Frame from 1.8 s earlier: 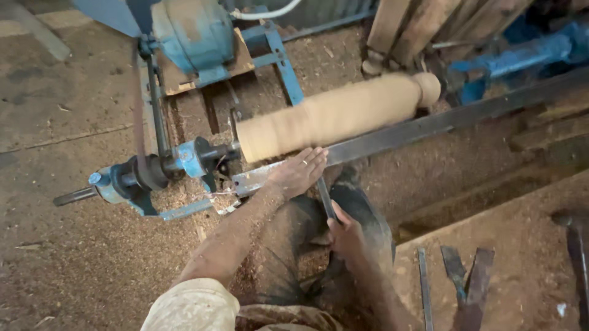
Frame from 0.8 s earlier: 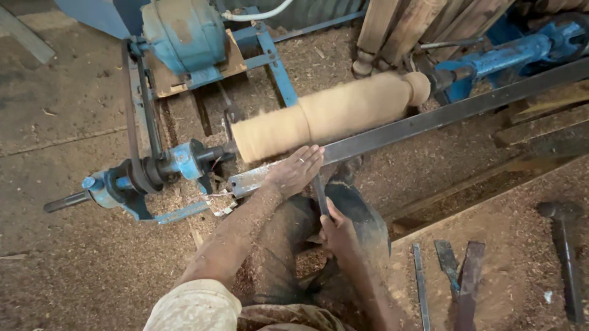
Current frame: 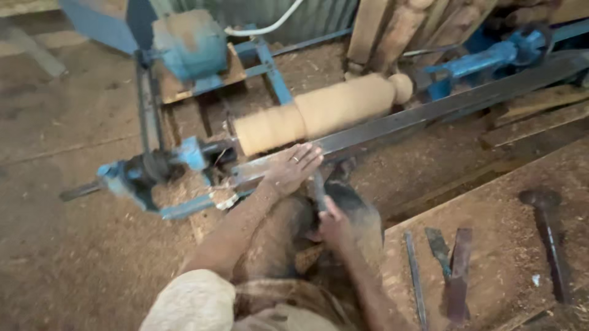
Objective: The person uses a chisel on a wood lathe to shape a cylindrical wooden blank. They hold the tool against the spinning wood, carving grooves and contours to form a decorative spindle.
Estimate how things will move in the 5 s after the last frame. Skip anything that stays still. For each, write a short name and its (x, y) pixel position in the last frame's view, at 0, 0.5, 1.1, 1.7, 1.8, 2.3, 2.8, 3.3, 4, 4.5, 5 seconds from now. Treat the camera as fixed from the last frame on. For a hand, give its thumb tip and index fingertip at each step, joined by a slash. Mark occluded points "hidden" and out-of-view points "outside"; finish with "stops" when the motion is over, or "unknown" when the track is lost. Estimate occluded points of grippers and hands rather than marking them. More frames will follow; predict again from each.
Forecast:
long flat steel turning chisel: (321, 200) (313, 206) (306, 232) (315, 210) (316, 207) (317, 206) (317, 206) (319, 202) (319, 202) (319, 202) (323, 199)
left hand: (308, 174)/(321, 155) (272, 251)/(277, 242) (279, 238)/(283, 215) (304, 185)/(324, 174) (304, 182)/(323, 170) (307, 179)/(324, 168) (305, 179)/(322, 167) (307, 177)/(324, 164) (311, 176)/(325, 165) stops
right hand: (320, 209)/(322, 193) (316, 225)/(320, 211) (309, 249)/(311, 232) (316, 227)/(316, 213) (316, 229)/(317, 215) (315, 228)/(317, 214) (317, 226)/(318, 209) (318, 223)/(320, 208) (317, 223)/(322, 207) (318, 221)/(323, 207) (322, 217)/(326, 201)

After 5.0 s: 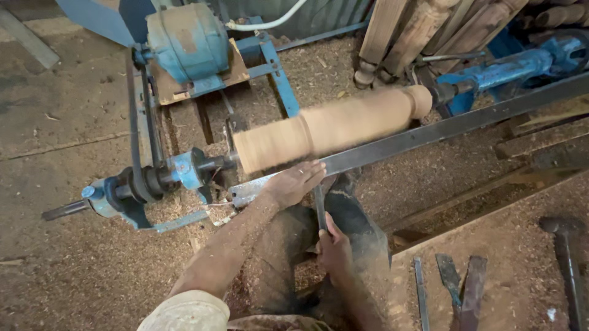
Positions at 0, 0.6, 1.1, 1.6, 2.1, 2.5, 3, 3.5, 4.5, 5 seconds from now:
long flat steel turning chisel: (320, 211) (331, 209) (320, 212) (321, 210) (323, 206) (321, 219) (324, 207) (328, 202) (321, 209) (324, 208)
left hand: (307, 184)/(323, 170) (309, 184)/(321, 169) (308, 185)/(321, 170) (319, 238)/(328, 215) (331, 226)/(336, 238) (305, 193)/(322, 178) (304, 188)/(317, 170) (302, 186)/(309, 168) (302, 185)/(312, 167) (304, 183)/(313, 165)
right hand: (320, 232)/(323, 213) (341, 231)/(339, 212) (320, 233)/(322, 214) (313, 244)/(307, 229) (323, 242)/(331, 220) (322, 236)/(314, 238) (328, 227)/(327, 209) (337, 221)/(333, 200) (323, 228)/(323, 209) (327, 226)/(326, 209)

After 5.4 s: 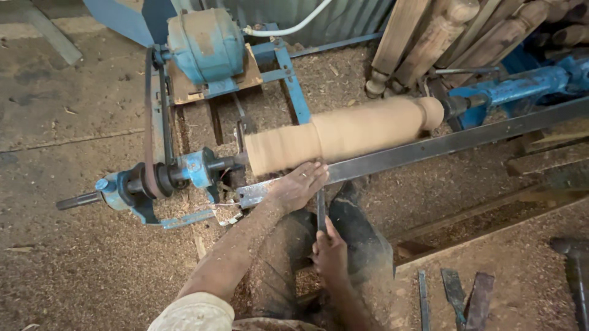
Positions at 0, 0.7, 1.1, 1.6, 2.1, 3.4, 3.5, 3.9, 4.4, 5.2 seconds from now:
long flat steel turning chisel: (321, 217) (337, 210) (324, 216) (321, 218) (327, 214) (320, 217) (317, 219) (313, 218) (329, 215) (307, 221)
left hand: (313, 188)/(325, 172) (313, 190)/(319, 170) (313, 190)/(323, 170) (302, 196)/(313, 177) (303, 194)/(310, 174) (302, 196)/(311, 176) stops
right hand: (317, 235)/(322, 218) (345, 226)/(341, 207) (323, 235)/(324, 218) (323, 239)/(324, 222) (335, 231)/(330, 213) (324, 236)/(322, 219) (319, 238)/(319, 221) (310, 236)/(314, 218) (334, 229)/(331, 211) (303, 238)/(307, 222)

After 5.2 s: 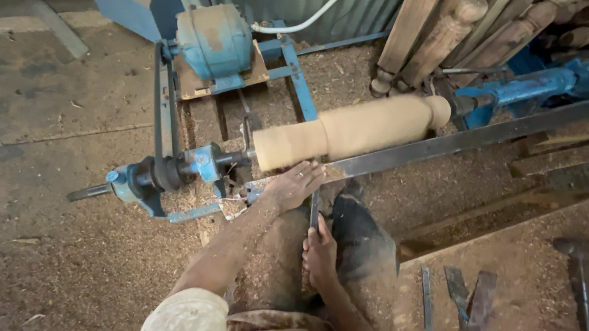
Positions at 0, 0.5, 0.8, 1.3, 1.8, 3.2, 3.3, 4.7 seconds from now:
long flat steel turning chisel: (314, 216) (320, 219) (327, 216) (312, 220) (330, 214) stops
left hand: (308, 190)/(322, 174) (301, 197)/(311, 178) (303, 196)/(310, 177) (302, 194)/(314, 178) (302, 194)/(310, 175) (295, 208)/(310, 176) (304, 193)/(315, 174) (315, 192)/(326, 178)
right hand: (310, 232)/(314, 217) (323, 236)/(322, 219) (334, 230)/(331, 212) (310, 238)/(315, 221) (335, 229)/(330, 210) (335, 226)/(332, 209) (330, 231)/(328, 215) (331, 233)/(332, 218)

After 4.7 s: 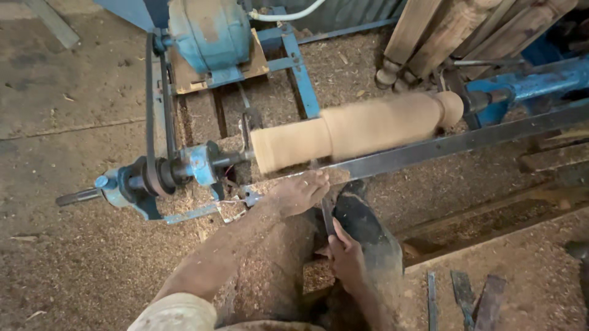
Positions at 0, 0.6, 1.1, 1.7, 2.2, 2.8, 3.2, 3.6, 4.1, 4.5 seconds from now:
long flat steel turning chisel: (329, 222) (338, 214) (342, 205) (359, 220) (309, 226) (315, 221) (302, 223) (305, 222) (319, 217) (308, 223)
left hand: (313, 196)/(325, 182) (314, 194)/(326, 179) (315, 193)/(321, 176) (235, 229)/(237, 208) (290, 200)/(306, 182) (289, 199)/(301, 180) (289, 196)/(305, 178) (288, 199)/(301, 180) (286, 196)/(295, 180) (286, 198)/(294, 180)
right hand: (331, 239)/(331, 222) (346, 235)/(342, 214) (354, 221)/(347, 202) (351, 243)/(351, 227) (309, 243)/(310, 222) (323, 238)/(321, 220) (299, 244)/(305, 225) (305, 242)/(308, 224) (327, 233)/(322, 214) (312, 240)/(312, 223)

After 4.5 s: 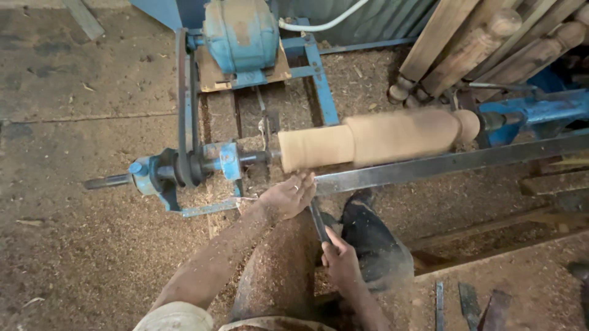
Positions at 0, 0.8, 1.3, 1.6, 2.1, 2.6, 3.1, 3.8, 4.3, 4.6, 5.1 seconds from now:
long flat steel turning chisel: (320, 226) (315, 227) (316, 225) (304, 227) (316, 224) (310, 228) (310, 226) (319, 221) (306, 226) (303, 225) (314, 225)
right hand: (323, 244)/(323, 227) (317, 244)/(317, 225) (319, 242)/(318, 223) (303, 247)/(307, 230) (322, 242)/(320, 223) (310, 244)/(312, 227) (311, 245)/(314, 226) (322, 234)/(319, 216) (305, 243)/(308, 226) (299, 243)/(306, 226) (316, 245)/(317, 227)

